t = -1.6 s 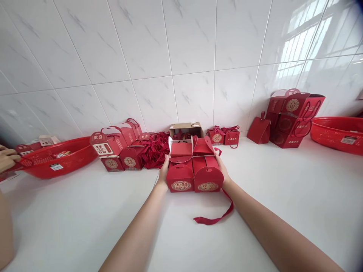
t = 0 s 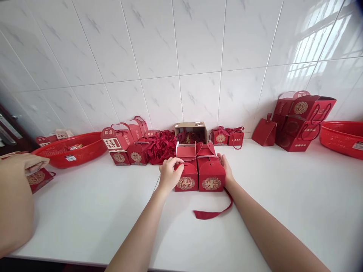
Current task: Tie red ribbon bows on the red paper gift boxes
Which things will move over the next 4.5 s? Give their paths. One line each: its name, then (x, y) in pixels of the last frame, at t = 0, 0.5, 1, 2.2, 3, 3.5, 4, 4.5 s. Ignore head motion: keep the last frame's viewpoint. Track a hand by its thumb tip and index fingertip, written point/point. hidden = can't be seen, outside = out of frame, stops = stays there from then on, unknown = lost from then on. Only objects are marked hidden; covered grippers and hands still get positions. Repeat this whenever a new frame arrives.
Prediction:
red gift box with gold emblem: (187, 177) (187, 178) (188, 178) (187, 177) (187, 184) (186, 187) (186, 183) (184, 195)
red gift box with gold emblem: (211, 175) (211, 176) (210, 177) (208, 177) (207, 180) stops
red satin ribbon: (222, 212) (222, 212) (222, 212) (222, 212) (222, 212) (230, 204) (232, 198) (236, 188)
left hand: (182, 165)/(185, 165) (184, 165)/(187, 164) (185, 166)/(188, 165) (181, 166)/(182, 159) (179, 159)/(177, 168) (185, 165)/(184, 168) (171, 165)/(180, 167) (178, 180)/(186, 177)

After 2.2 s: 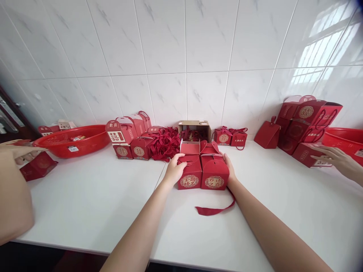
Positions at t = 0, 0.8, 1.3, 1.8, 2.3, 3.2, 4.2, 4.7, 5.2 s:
red gift box with gold emblem: (190, 174) (190, 180) (190, 183) (189, 179) (188, 190) (190, 194) stops
red satin ribbon: (224, 209) (224, 209) (232, 202) (236, 195) (244, 184) (219, 241) (218, 237) (203, 178) (204, 186)
left hand: (185, 162)/(186, 156) (183, 155)/(181, 164) (190, 161)/(188, 164) (175, 161)/(183, 163) (183, 175)/(190, 173) (189, 181)/(199, 176) (186, 161)/(185, 163) (191, 175)/(197, 170) (184, 164)/(191, 161)
right hand: (223, 153)/(218, 151) (221, 154)/(219, 150) (225, 155)/(225, 147) unknown

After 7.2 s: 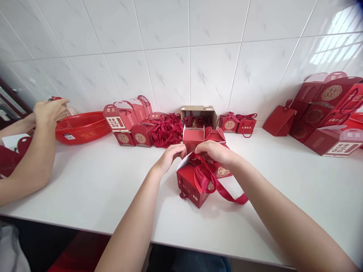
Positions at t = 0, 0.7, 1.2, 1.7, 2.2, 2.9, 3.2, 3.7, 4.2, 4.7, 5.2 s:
red gift box with gold emblem: (195, 183) (193, 182) (194, 182) (195, 182) (194, 183) (212, 204) stops
red satin ribbon: (209, 178) (208, 176) (208, 177) (208, 176) (209, 173) (213, 185) (213, 183) (212, 179) (211, 179) (212, 180) (230, 194)
left hand: (186, 147)/(182, 156) (181, 152)/(177, 150) (183, 153)/(181, 151) (186, 152)/(184, 157) (182, 144)/(180, 150) (172, 185)/(162, 197) (161, 189)/(164, 190) (163, 174)/(170, 171) (162, 178)/(165, 177) (162, 176)/(162, 179) (175, 122)/(174, 119)
right hand: (197, 152)/(205, 154) (193, 152)/(194, 152) (192, 154)/(187, 155) (190, 156)/(190, 155) (237, 122)/(236, 140) (257, 187)/(276, 211) (269, 198)/(264, 214) (247, 183)/(236, 192) (264, 178)/(266, 180) (275, 178)/(279, 184) (298, 118)/(283, 130)

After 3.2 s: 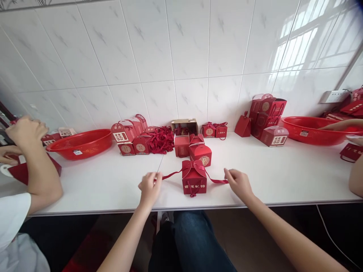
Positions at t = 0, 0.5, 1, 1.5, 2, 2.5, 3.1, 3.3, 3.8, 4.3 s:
red satin ribbon: (195, 167) (194, 165) (193, 165) (193, 164) (196, 160) (194, 154) (187, 134) (189, 139) (188, 146) (193, 168)
left hand: (162, 174)/(164, 177) (163, 166)/(167, 165) (162, 169)/(165, 167) (163, 166)/(163, 168) (169, 131)/(169, 130) (176, 115)/(174, 116) (189, 129)/(182, 123) (186, 137)/(183, 128) (182, 135)/(186, 133) (147, 176)/(153, 173)
right hand: (224, 169)/(225, 181) (214, 164)/(209, 171) (223, 160)/(224, 161) (227, 158)/(229, 161) (214, 126)/(214, 131) (193, 116)/(193, 119) (187, 126)/(188, 136) (193, 127)/(189, 136) (197, 140)/(185, 138) (237, 167)/(240, 173)

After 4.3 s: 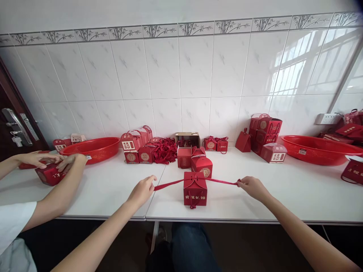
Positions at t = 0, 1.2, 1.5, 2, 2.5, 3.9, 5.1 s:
red gift box with gold emblem: (195, 190) (195, 189) (197, 191) (197, 204) (198, 205) (198, 201) (220, 159)
red satin ribbon: (195, 178) (196, 180) (197, 182) (198, 183) (198, 190) (198, 187) (220, 151)
left hand: (151, 183)/(157, 181) (184, 176)/(180, 180) (175, 185)/(175, 185) (194, 182)/(200, 181) (194, 189)/(201, 191) (190, 183)/(184, 191) (176, 205)/(174, 188)
right hand: (238, 180)/(240, 186) (205, 180)/(208, 176) (213, 185)/(218, 191) (199, 182)/(203, 189) (200, 190)/(204, 191) (211, 187)/(217, 188) (226, 159)/(223, 153)

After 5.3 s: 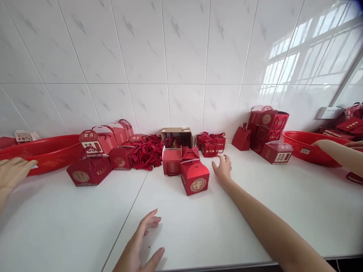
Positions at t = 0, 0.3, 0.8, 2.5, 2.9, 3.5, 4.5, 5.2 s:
red gift box with gold emblem: (195, 178) (195, 178) (195, 178) (195, 178) (195, 178) (194, 190) (190, 256) (188, 262)
red satin ribbon: hidden hidden hidden (215, 255) (214, 257) (214, 230) outside outside
left hand: (157, 243)/(154, 214) (157, 206)/(156, 198) (150, 175)/(153, 170) unknown
right hand: (214, 161)/(217, 156) (216, 172)/(217, 168) (217, 175)/(216, 171) (223, 167)/(222, 170) (215, 180)/(216, 181) (232, 188)/(229, 196) (201, 247)/outside (199, 240)/(213, 263)

